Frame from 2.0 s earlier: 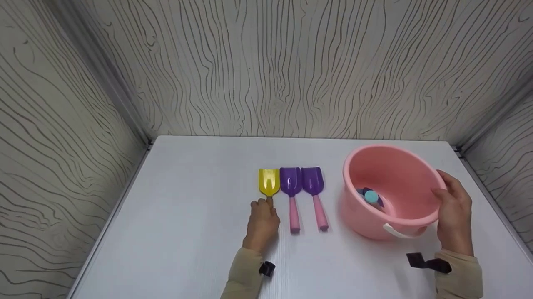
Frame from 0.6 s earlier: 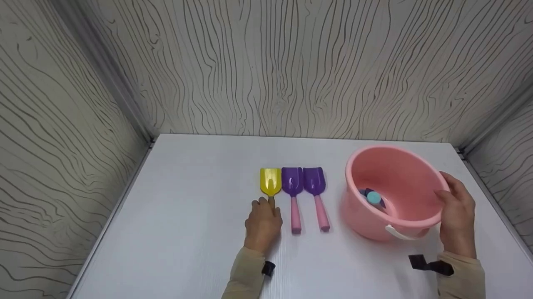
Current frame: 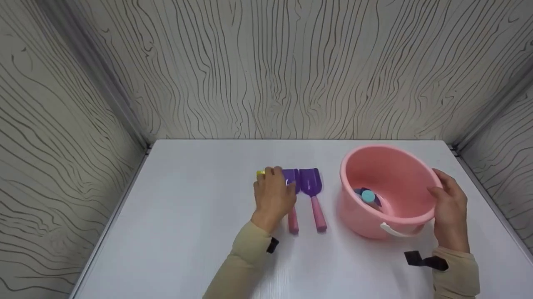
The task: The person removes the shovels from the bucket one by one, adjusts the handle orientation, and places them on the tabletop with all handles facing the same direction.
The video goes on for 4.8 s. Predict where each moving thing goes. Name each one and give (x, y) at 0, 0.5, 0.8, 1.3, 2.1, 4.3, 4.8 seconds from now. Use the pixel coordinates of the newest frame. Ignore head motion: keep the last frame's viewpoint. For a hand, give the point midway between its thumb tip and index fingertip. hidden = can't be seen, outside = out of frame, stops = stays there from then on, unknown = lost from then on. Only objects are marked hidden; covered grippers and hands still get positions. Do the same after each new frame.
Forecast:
left hand: (293, 184) (358, 166) (389, 189) (383, 208) (378, 207) (374, 210) (367, 191)

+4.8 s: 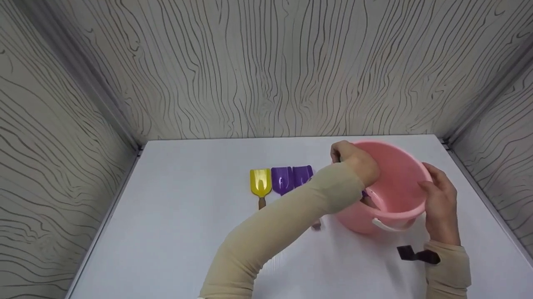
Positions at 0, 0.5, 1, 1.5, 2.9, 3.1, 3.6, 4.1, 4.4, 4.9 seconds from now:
light blue plastic shovel: hidden hidden (364, 159) (353, 144) (295, 166) (284, 169) (256, 177) (237, 184) (233, 188) (229, 194)
left hand: (359, 187) (357, 177) (351, 174) (338, 167) (306, 185) (297, 188) (276, 194) (257, 199) (253, 204) (249, 209)

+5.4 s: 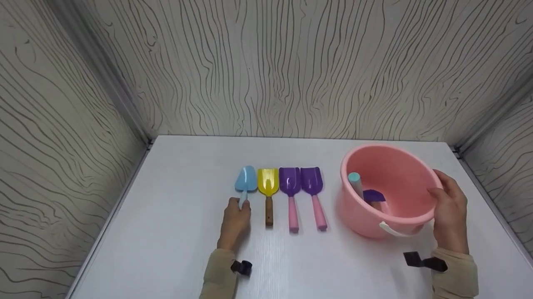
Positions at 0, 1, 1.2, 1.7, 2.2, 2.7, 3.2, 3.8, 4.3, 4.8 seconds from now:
left hand: (252, 210) (251, 211) (251, 212) (252, 216) (250, 216) (249, 211) (269, 187) (313, 165) (355, 160) (398, 183)

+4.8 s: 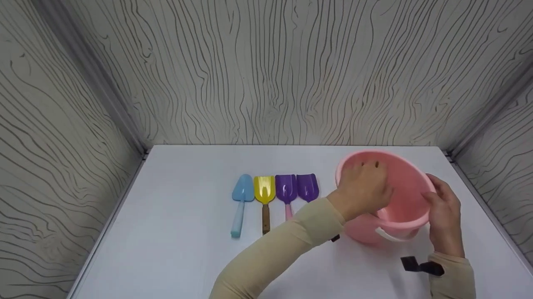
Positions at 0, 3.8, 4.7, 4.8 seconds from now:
left hand: (392, 188) (370, 197) (344, 187) (343, 188)

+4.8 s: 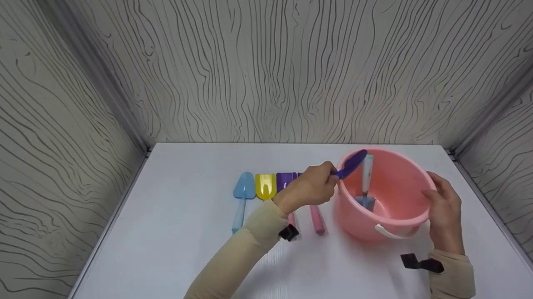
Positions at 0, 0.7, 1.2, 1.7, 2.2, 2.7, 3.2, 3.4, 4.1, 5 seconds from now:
dark blue shovel with wooden handle: (338, 174) (310, 182) (279, 184) (255, 186) (235, 187) (222, 191) (218, 193) stops
left hand: (343, 186) (319, 191) (289, 193) (265, 196) (246, 197) (231, 200) (225, 203) stops

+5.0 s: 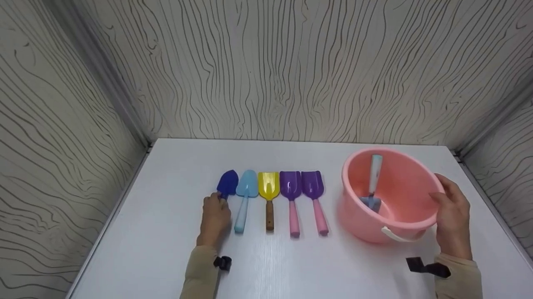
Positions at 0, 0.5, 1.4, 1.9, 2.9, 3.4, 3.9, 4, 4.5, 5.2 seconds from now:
gray trowel with white and teal handle: (372, 189) (372, 189) (372, 189) (372, 189) (372, 189) (375, 200) (372, 206) (372, 206) (381, 204) (380, 185)
left hand: (228, 204) (228, 206) (241, 192) (324, 166) (396, 183) (386, 194) (369, 204) (368, 205) (373, 205) (368, 186)

